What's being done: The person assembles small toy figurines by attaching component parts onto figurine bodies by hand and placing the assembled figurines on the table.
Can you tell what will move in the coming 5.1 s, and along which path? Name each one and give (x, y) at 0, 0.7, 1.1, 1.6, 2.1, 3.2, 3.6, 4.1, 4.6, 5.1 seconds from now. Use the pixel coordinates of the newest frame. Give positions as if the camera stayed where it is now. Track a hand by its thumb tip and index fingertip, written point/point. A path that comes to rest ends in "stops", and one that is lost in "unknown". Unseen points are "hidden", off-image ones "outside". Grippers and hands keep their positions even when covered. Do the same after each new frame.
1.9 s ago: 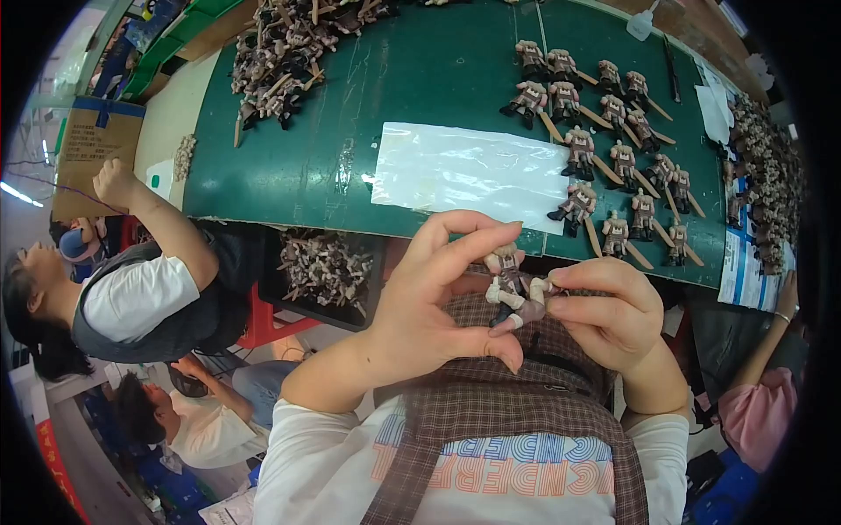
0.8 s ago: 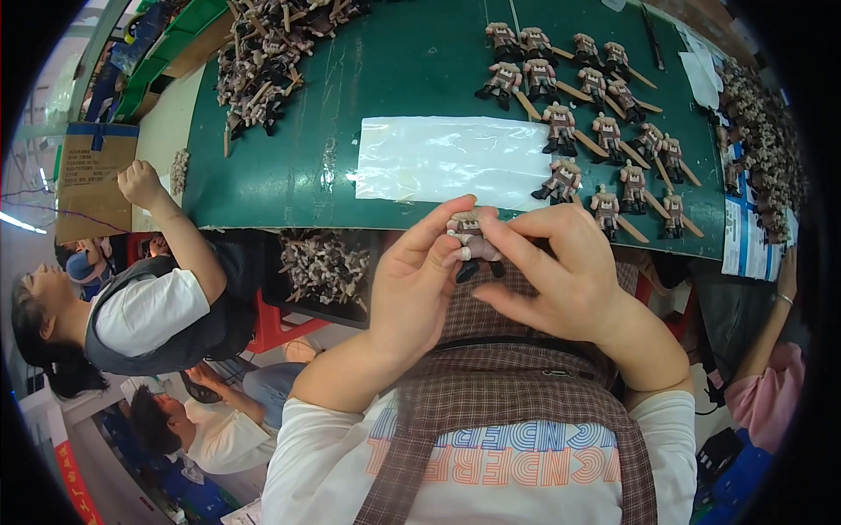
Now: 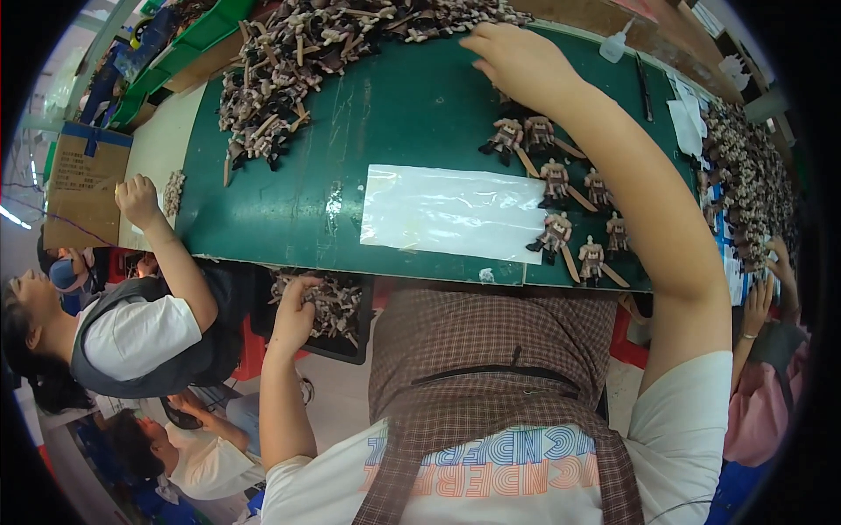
headless figurine body with sword: (553, 236) (553, 236) (553, 236) (553, 236) (553, 236) (553, 237) (527, 315) (445, 291) (473, 288) (495, 306)
small figurine component with limbs: hidden hidden (532, 37) (554, 228) (544, 262) (612, 271) (525, 199) (493, 190) (509, 324) (512, 332)
left hand: (308, 310)/(315, 283) (383, 332)/(387, 308) (421, 304)/(438, 277) (534, 251)/(540, 232) (536, 277)/(541, 257) (534, 263)/(561, 216) (518, 352)/(542, 292) (461, 336)/(454, 253) (485, 341)/(480, 250) (502, 357)/(504, 267)
right hand: (477, 64)/(466, 47) (520, 32)/(499, 16) (543, 41)/(530, 22) (578, 241)/(589, 198) (552, 286)/(566, 271) (611, 298)/(618, 283) (551, 225)/(557, 216) (515, 212)/(522, 203) (535, 314)/(534, 300) (537, 336)/(537, 323)

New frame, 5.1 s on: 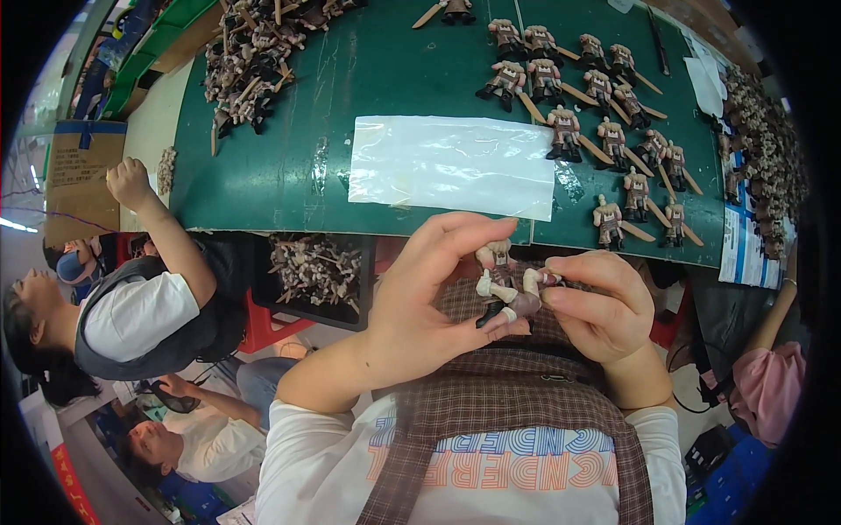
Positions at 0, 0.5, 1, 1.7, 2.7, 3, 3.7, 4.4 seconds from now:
headless figurine body with sword: (498, 269) (478, 273) (461, 248) (427, 293) hidden hidden hidden hidden
small figurine component with limbs: (518, 301) (495, 301) (471, 257) (431, 301) hidden hidden hidden hidden
small figurine component with limbs: hidden hidden hidden hidden hidden outside (602, 265) (605, 308)
left hand: (507, 328)/(508, 223) (461, 302)/(489, 225) (444, 249)/(458, 202) (400, 293)/(422, 264) (327, 254)/(322, 240) (309, 251)/(311, 240) (578, 276)/(587, 253) (590, 315)/(599, 294)
right hand: (547, 305)/(546, 290) (528, 308)/(527, 290) (490, 286)/(488, 232) (468, 333)/(464, 266) outside outside (603, 291)/(632, 224) (609, 316)/(606, 278)

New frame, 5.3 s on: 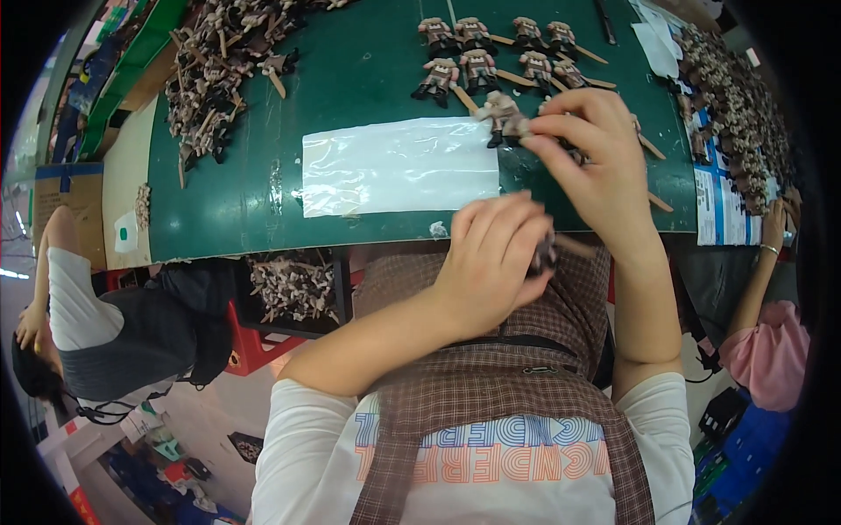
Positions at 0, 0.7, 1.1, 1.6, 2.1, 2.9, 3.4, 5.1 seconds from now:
headless figurine body with sword: (543, 252) (398, 252) (443, 268) (415, 265) (438, 265) (428, 263) (418, 245) (429, 260)
small figurine component with limbs: (503, 118) (440, 120) (411, 139) (428, 81) (408, 124) (429, 136) (449, 265) (438, 264)
left hand: (536, 274)/(549, 222) (426, 298)/(399, 213) (451, 313)/(448, 224) (438, 315)/(429, 223) (454, 318)/(446, 221) (444, 312)/(436, 223) (442, 298)/(417, 211) (407, 262)/(420, 225)
right hand: (539, 141)/(542, 126) (473, 149)/(472, 134) (447, 153)/(448, 146) (458, 115)/(457, 100) (447, 130)/(448, 124) (470, 145)/(467, 130) (484, 265)/(477, 251) (460, 287)/(447, 243)

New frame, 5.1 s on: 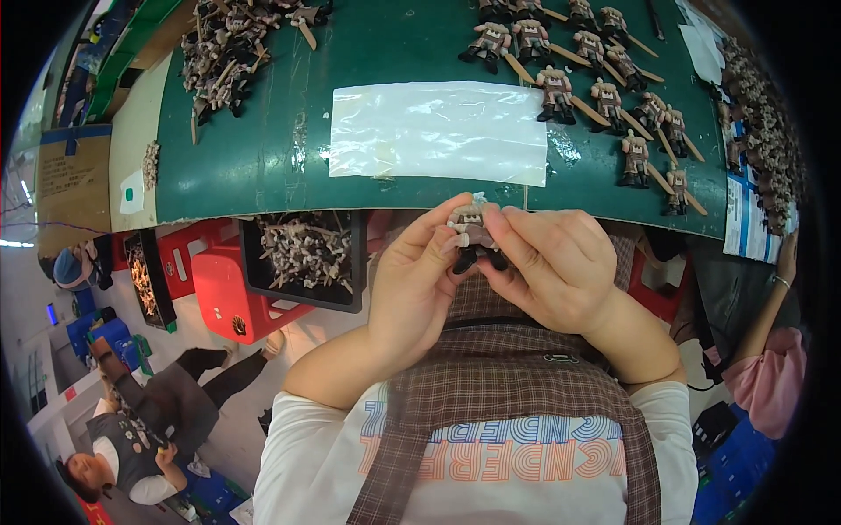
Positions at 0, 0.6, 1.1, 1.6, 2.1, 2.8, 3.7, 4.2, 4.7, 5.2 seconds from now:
headless figurine body with sword: (470, 232) (470, 255) hidden hidden hidden hidden hidden hidden hidden hidden
small figurine component with limbs: (478, 238) (475, 258) hidden hidden hidden hidden hidden hidden hidden hidden
headless figurine body with sword: (490, 45) (490, 45) (490, 45) (490, 45) (481, 41) (471, 36) (449, 217) (502, 235) (498, 233) (481, 219)
small figurine component with limbs: hidden hidden hidden hidden outside (521, 91) (520, 96) (514, 267) (509, 267) (493, 233)
left hand: (445, 232)/(460, 194) (438, 248)/(459, 220) (299, 221)/(283, 208) (464, 269)/(463, 232) (488, 35)/(486, 16) (467, 61)/(471, 13) (466, 271)/(452, 168) (510, 309)/(507, 184) (482, 262)/(503, 191) (468, 223)/(478, 172)
right hand: (498, 264)/(494, 215) (489, 281)/(478, 241) (528, 206)/(521, 182) outside outside (555, 117)/(559, 105) (546, 137)/(550, 121) (563, 291)/(550, 254) (555, 289)/(547, 256) (540, 256)/(527, 219)

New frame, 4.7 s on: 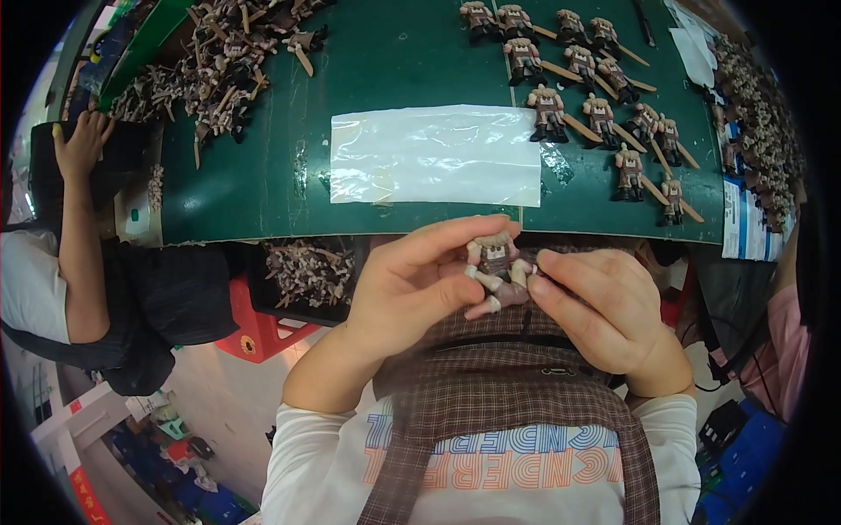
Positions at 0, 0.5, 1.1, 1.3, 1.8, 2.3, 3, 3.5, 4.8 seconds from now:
headless figurine body with sword: (493, 257) (479, 244) (480, 264) (415, 289) hidden hidden hidden hidden hidden
small figurine component with limbs: (503, 290) (489, 256) (484, 270) (424, 294) hidden hidden hidden hidden hidden
headless figurine body with sword: (547, 113) (547, 113) (547, 113) (547, 113) (547, 113) (547, 113) (547, 113) (549, 111) (442, 230)
small figurine component with limbs: hidden hidden hidden hidden outside (620, 28) (565, 265) (656, 181) (498, 117)
left hand: (475, 288)/(496, 215) (463, 248)/(473, 196) (463, 265)/(473, 226) (394, 285)/(408, 253) (304, 240)/(278, 221) (265, 211)/(254, 202) (544, 246)/(548, 232) (542, 147)/(545, 85) (462, 280)/(440, 181)
right hand: (550, 308)/(540, 278) (535, 276)/(520, 242) (507, 290)/(505, 252) (493, 263)/(486, 217) outside (617, 35)/(607, 14) (594, 274)/(591, 241) (653, 211)/(654, 187) (532, 151)/(536, 143)

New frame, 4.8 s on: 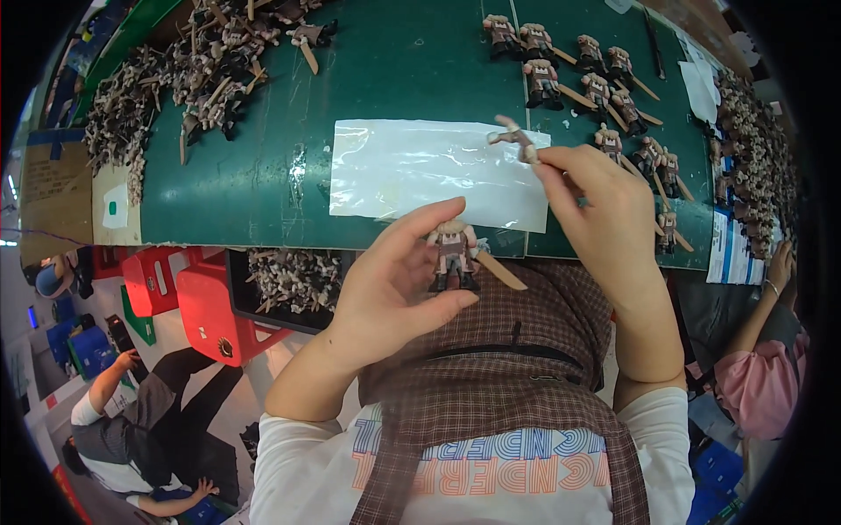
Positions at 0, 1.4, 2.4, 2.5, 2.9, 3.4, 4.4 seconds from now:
headless figurine body with sword: (453, 253) (497, 282) (496, 243) (502, 264) (354, 286) hidden hidden
small figurine component with limbs: (515, 139) (506, 311) (496, 233) (504, 251) (361, 289) hidden hidden
left hand: (470, 304)/(452, 201) (483, 313)/(500, 237) (474, 243)/(487, 202) (471, 254)/(484, 217) (344, 292)/(353, 263) (311, 275)/(307, 274) (595, 184)/(607, 129)
right hand: (546, 177)/(549, 170) (559, 332)/(547, 300) (528, 253)/(522, 215) (518, 267)/(515, 233) (503, 316)/(495, 296) (626, 143)/(629, 113) outside

